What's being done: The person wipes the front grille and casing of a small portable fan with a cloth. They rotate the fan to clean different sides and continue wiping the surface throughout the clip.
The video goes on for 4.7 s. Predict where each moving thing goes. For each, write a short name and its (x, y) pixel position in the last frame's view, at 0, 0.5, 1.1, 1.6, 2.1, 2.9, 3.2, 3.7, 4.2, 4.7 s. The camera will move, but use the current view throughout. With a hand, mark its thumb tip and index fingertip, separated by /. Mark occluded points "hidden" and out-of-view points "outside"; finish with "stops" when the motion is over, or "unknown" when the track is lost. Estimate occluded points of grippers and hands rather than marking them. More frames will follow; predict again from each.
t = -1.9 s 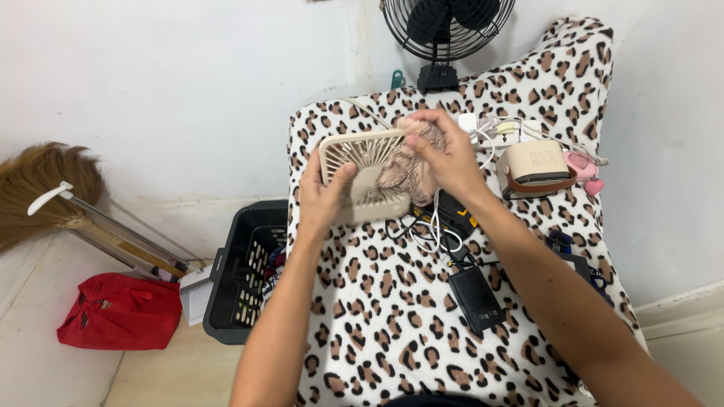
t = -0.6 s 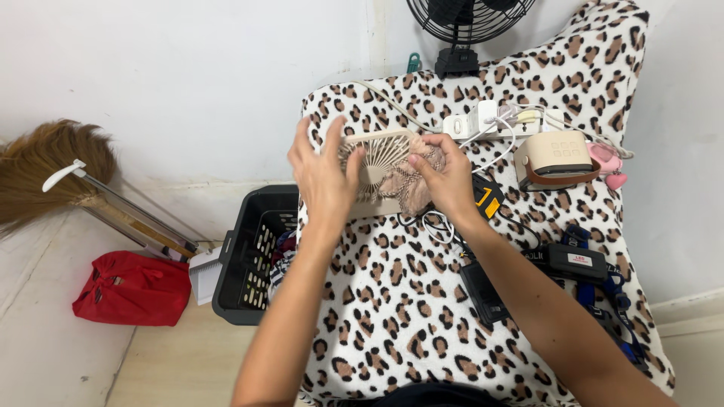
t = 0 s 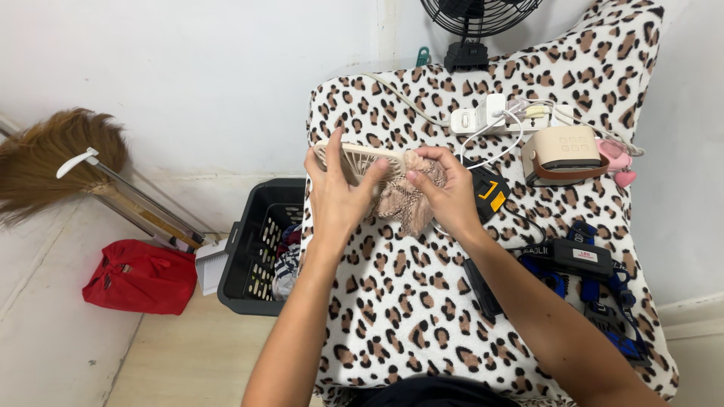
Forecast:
small beige portable fan: (362, 173) (368, 167) (361, 162) (374, 166) (381, 166) stops
pinkish-beige cleaning cloth: (407, 192) (393, 215) (411, 199) (421, 163) (375, 163) (305, 145) (337, 174) (343, 154) (338, 157) (330, 151)
left hand: (387, 164)/(334, 130) (370, 148)/(366, 101) (350, 167)/(344, 147) (344, 129)/(350, 121) (367, 136)/(367, 130) (274, 118)/(259, 108) (336, 141)/(336, 126) (350, 134)/(343, 125) (350, 145)/(344, 132) (339, 141)/(340, 130)
right hand: (409, 173)/(413, 156) (390, 196)/(392, 179) (427, 188)/(423, 161) (422, 146)/(434, 121) (380, 135)/(392, 130) (404, 126)/(403, 116) (406, 132)/(407, 118) stops

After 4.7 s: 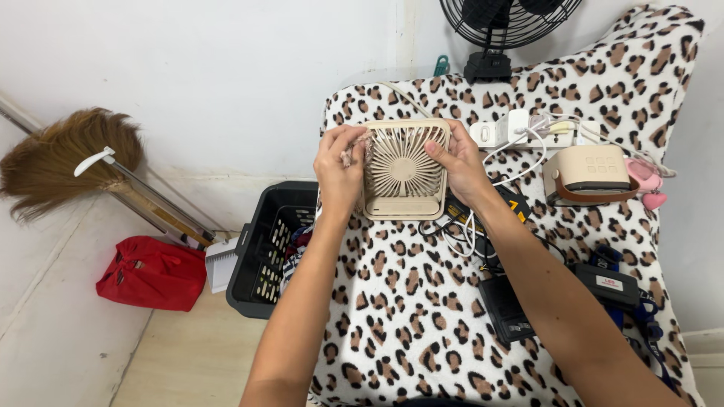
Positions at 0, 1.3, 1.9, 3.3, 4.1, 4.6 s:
pinkish-beige cleaning cloth: (352, 155) (354, 172) (356, 178) (350, 169) (360, 168) (357, 170)
left hand: (361, 145)/(362, 133) (397, 171)/(401, 158) (401, 179)/(410, 168) (396, 137)/(396, 135) (391, 169)/(400, 159) (403, 183)/(402, 170)

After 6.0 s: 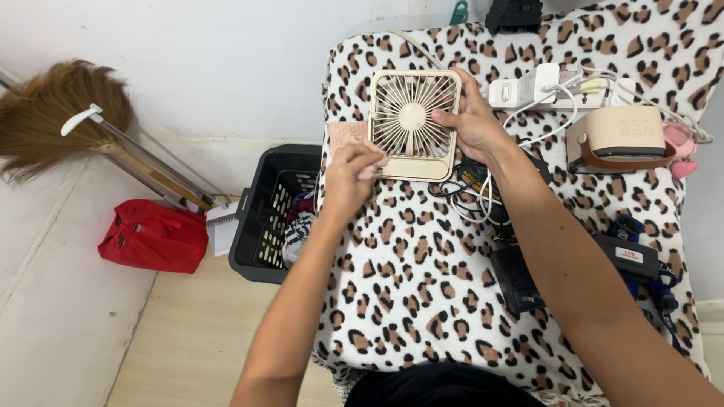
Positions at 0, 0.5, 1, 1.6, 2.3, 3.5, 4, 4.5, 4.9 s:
small beige portable fan: (413, 124) (415, 126) (414, 122) (413, 86) (465, 36) (474, 33) stops
pinkish-beige cleaning cloth: (351, 149) (356, 154) (352, 157) (362, 161) (363, 127) (392, 131) (389, 136) (385, 138) (382, 137)
left hand: (380, 164)/(386, 157) (361, 182)/(380, 161) (364, 173)/(365, 160) (354, 148)/(352, 133) (359, 113)/(356, 88) (400, 150)/(414, 127) (379, 174)/(404, 123) (390, 148)/(394, 124) (386, 148)/(392, 125)
right hand: (435, 111)/(453, 68) (436, 112)/(453, 70) (436, 114)/(455, 69) (446, 74)/(448, 51) (484, 96)/(509, 5) (496, 92)/outside stops

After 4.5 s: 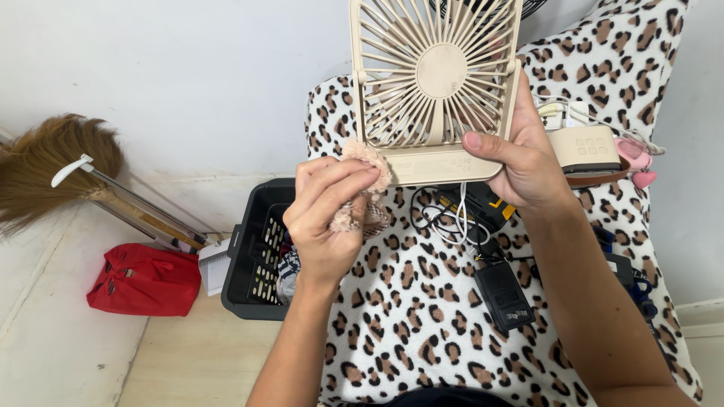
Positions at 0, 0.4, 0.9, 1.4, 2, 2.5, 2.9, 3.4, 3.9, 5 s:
small beige portable fan: (438, 85) (436, 85) (428, 85) (413, 96) (407, 110) (402, 113) (405, 110) (400, 115) (405, 112) (398, 121)
pinkish-beige cleaning cloth: (364, 183) (361, 183) (374, 183) (356, 166) (359, 178) (361, 189) (364, 177) (363, 180) (372, 181) (370, 179)
left hand: (370, 192)/(372, 171) (366, 192)/(369, 172) (386, 202)/(398, 180) (428, 185)/(445, 167) (445, 196)/(458, 178) (441, 206)/(451, 192) (411, 206)/(427, 186) (427, 190)/(442, 181) (410, 185)/(426, 176) (407, 168)/(408, 160)
right hand: (464, 136)/(485, 50) (464, 138)/(485, 52) (456, 138)/(479, 52) (445, 124)/(442, 88) (464, 112)/(438, 100) (458, 114)/(433, 106) (457, 111)/(433, 102) (449, 117)/(428, 112) (452, 115)/(437, 111) (434, 123)/(422, 116)

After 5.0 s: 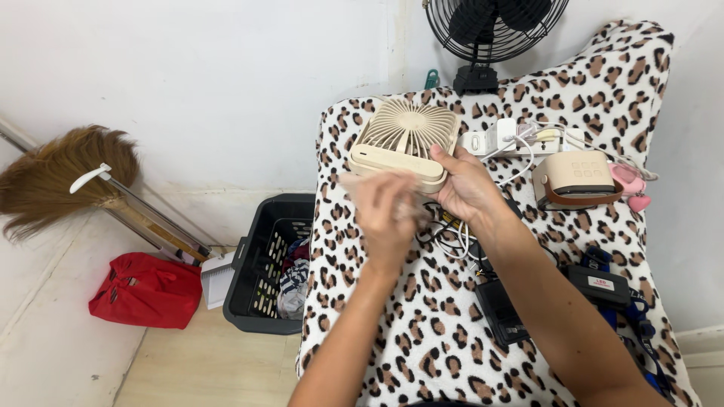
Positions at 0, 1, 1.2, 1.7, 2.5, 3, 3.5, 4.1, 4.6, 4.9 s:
small beige portable fan: (405, 144) (417, 152) (420, 153) (419, 157) (410, 167) (414, 174) (424, 175) (415, 176) (419, 178) (425, 175)
pinkish-beige cleaning cloth: (379, 194) (365, 199) (369, 208) (367, 210) (380, 222) (384, 218) (395, 188) (390, 207) (389, 208) (398, 214)
left hand: (413, 185)/(415, 178) (359, 172)/(361, 163) (367, 180)/(370, 172) (369, 178)/(372, 172) (368, 183)/(374, 176) (382, 190)/(388, 187) (419, 197)/(426, 185) (414, 186)/(419, 174) (395, 169)/(414, 159) (404, 181)/(405, 172)
right hand: (438, 146)/(427, 140) (454, 153)/(440, 149) (456, 156)/(441, 148) (458, 164)/(447, 143) (444, 155)/(436, 129) (436, 161)/(393, 166) (438, 150)/(399, 166) (424, 163)/(396, 171) (426, 178)/(415, 152) (444, 169)/(406, 168)

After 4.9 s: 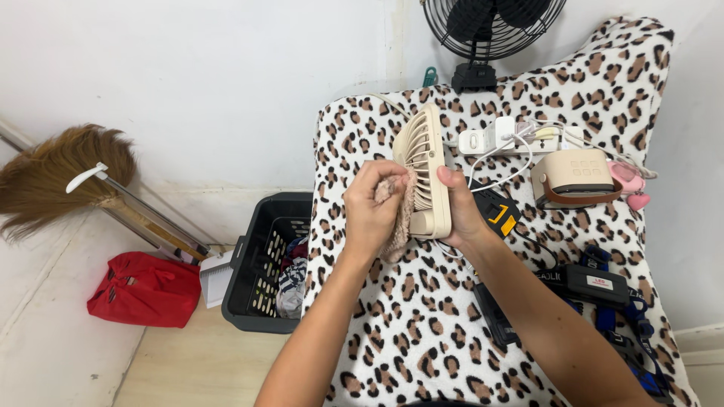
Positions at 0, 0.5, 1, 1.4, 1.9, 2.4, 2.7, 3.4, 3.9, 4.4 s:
small beige portable fan: (423, 173) (415, 180) (400, 183) (407, 182) (401, 181) stops
pinkish-beige cleaning cloth: (396, 213) (383, 185) (363, 207) (369, 215) (369, 222) (369, 228) (369, 226) (361, 226) (372, 224) (369, 226)
left hand: (401, 179)/(403, 170) (395, 168)/(399, 167) (388, 186)/(380, 178) (385, 211)/(381, 198) (365, 197)/(366, 185) (364, 194)/(372, 192) (370, 194)/(374, 194) (348, 198)/(353, 191) (363, 195)/(370, 188) (362, 198)/(368, 190)
right hand: (442, 167)/(404, 166) (447, 180)/(405, 166) (418, 184)/(415, 153) (430, 155)/(424, 147) (425, 151)/(425, 138) (421, 160)/(422, 141) stops

